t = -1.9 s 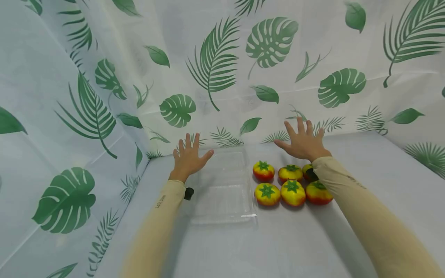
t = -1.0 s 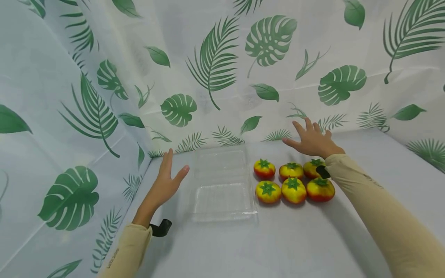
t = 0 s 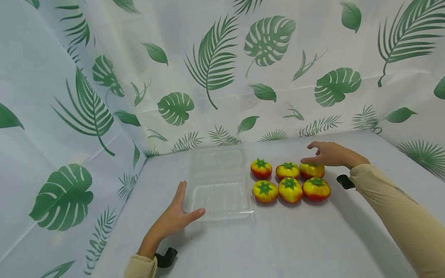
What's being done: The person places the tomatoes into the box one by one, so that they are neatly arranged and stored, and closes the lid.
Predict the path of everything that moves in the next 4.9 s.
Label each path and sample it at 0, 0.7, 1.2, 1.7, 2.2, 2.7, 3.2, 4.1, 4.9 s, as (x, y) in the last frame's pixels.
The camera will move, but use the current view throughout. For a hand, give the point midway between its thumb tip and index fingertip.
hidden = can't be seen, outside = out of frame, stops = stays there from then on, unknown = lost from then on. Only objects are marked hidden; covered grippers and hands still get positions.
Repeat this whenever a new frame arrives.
red and yellow tomato: (312, 170) (310, 167) (312, 161) (296, 151) (267, 151) (236, 156) (212, 164) (198, 183) (198, 183)
right hand: (312, 157) (312, 169) (316, 161) (300, 150) (270, 150) (242, 154) (216, 161) (204, 179) (202, 178)

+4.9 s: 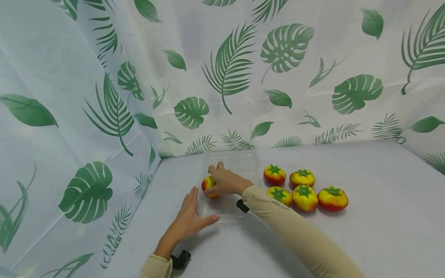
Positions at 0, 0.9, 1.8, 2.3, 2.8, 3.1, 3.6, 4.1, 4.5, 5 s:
red and yellow tomato: (332, 199) (332, 199) (332, 199) (332, 199) (332, 200) (332, 200) (337, 198) (338, 190) (323, 175) (267, 172)
right hand: (215, 182) (239, 165) (299, 171) (323, 188) (331, 202) (332, 201) (337, 198) (340, 186) (324, 171) (271, 169)

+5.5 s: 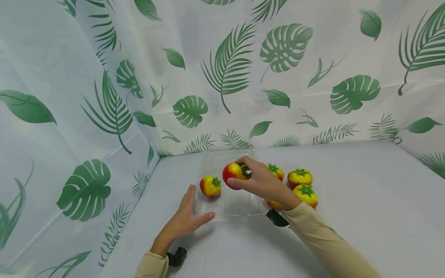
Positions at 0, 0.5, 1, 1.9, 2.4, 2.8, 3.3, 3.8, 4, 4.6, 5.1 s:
red and yellow tomato: (235, 175) (220, 184) (212, 197) (207, 202) stops
right hand: (238, 173) (220, 179) (213, 190) (214, 199) (220, 189) (236, 170) (267, 153) (295, 156) (299, 160) (304, 168) (303, 174)

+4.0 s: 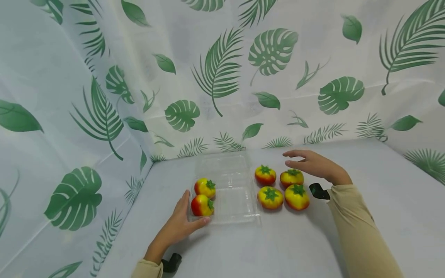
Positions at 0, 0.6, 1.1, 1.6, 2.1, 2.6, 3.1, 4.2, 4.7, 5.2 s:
red and yellow tomato: (291, 178) (291, 178) (292, 178) (290, 177) (293, 174) (291, 160) (275, 153) (223, 168) (222, 185) (223, 186)
right hand: (290, 161) (295, 168) (295, 174) (296, 175) (299, 172) (298, 157) (285, 149) (228, 166) (228, 184) (228, 185)

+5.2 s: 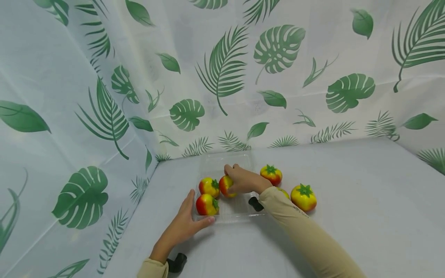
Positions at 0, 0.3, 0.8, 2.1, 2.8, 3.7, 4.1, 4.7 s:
red and yellow tomato: (303, 198) (303, 198) (303, 198) (303, 198) (303, 198) (301, 196) (304, 191) (297, 179)
right hand: (233, 185) (233, 185) (234, 182) (275, 176) (297, 186) (306, 200) (306, 194) (298, 182)

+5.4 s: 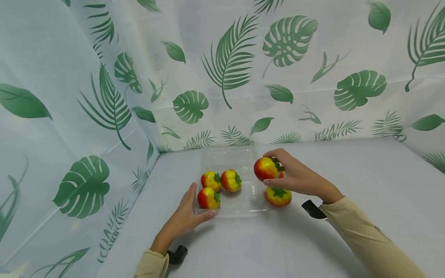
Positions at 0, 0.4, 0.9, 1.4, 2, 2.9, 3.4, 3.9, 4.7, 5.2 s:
red and yellow tomato: (268, 169) (241, 172) (234, 187) (229, 196) stops
right hand: (270, 171) (244, 172) (236, 186) (232, 195) (234, 195) (241, 180) (268, 155) (278, 161) (279, 168) (279, 167)

